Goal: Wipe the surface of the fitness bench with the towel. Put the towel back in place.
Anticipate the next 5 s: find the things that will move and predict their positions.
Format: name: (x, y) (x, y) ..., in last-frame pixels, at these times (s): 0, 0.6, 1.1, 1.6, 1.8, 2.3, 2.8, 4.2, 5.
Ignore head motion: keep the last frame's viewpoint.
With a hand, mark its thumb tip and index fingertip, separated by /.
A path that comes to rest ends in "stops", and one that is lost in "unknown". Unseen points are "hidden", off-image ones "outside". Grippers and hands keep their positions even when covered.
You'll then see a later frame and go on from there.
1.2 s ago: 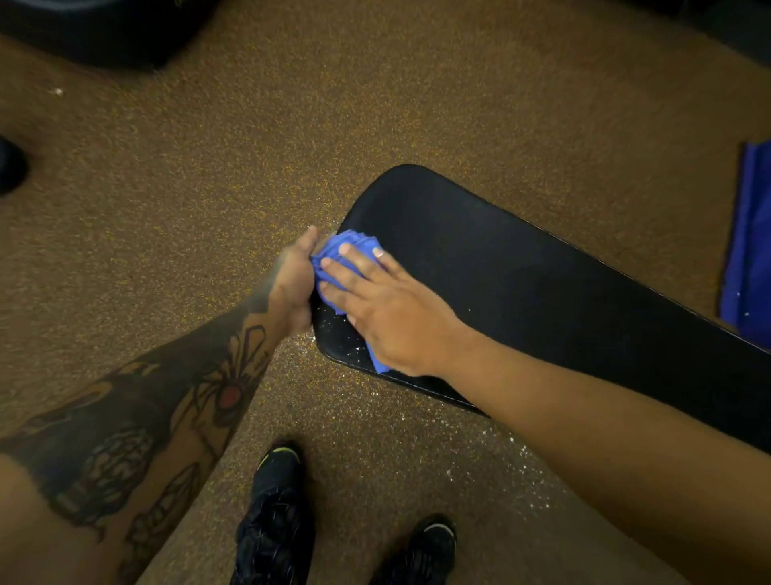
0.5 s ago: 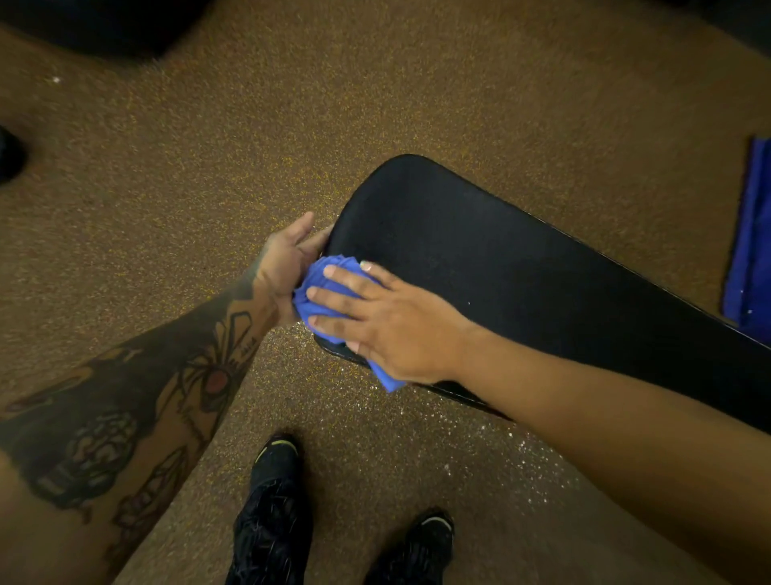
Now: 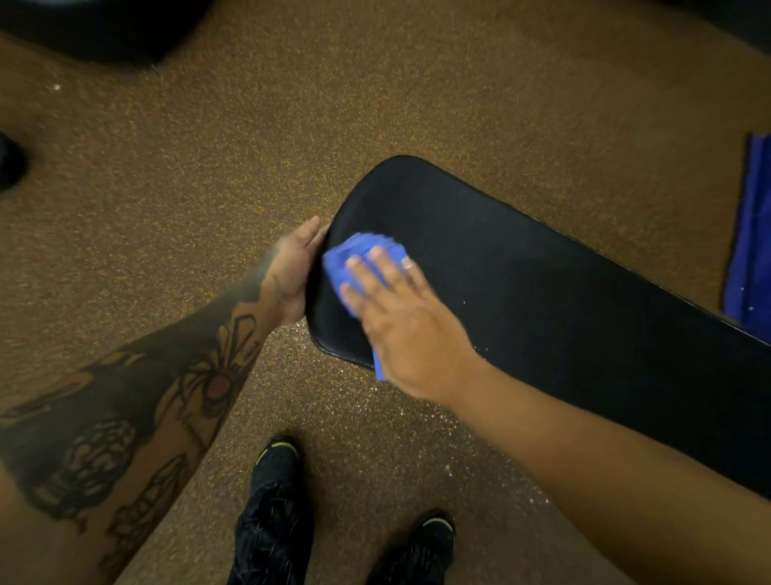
blue microfiber towel: (367, 280) (415, 285) (427, 291) (446, 328) (483, 331) (544, 377) (494, 342) (390, 339) (384, 308)
left hand: (321, 220)/(361, 234) (343, 222)/(340, 218) (352, 231)/(341, 194) (354, 230)/(341, 192) (355, 230)/(341, 193) (355, 232)/(341, 195) (357, 231)/(343, 194) (332, 238)/(320, 217) (369, 313)/(337, 316)
right hand: (370, 326)/(344, 287) (398, 324)/(395, 276) (429, 310)/(429, 266) (433, 339)/(453, 301) (443, 338)/(480, 296) (505, 365)/(534, 343) (459, 348)/(476, 309) (382, 311)/(382, 257) (375, 249)/(403, 232)

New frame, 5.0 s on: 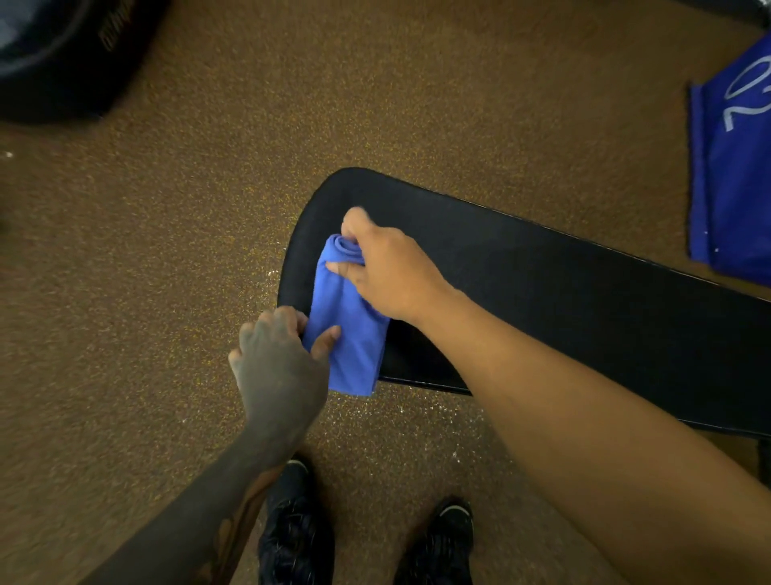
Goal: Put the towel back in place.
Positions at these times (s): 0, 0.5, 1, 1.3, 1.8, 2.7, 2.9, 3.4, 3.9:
blue microfiber towel: (347, 316) (354, 265) (411, 206) (528, 150) outside outside outside outside outside
left hand: (336, 323)/(305, 332) (310, 239)/(278, 251) (366, 224)/(367, 201) (504, 186)/(480, 121) outside outside outside outside outside
right hand: (329, 263)/(352, 243) (414, 238)/(402, 236) (446, 236)/(451, 174) (546, 204)/(572, 133) outside outside outside outside outside

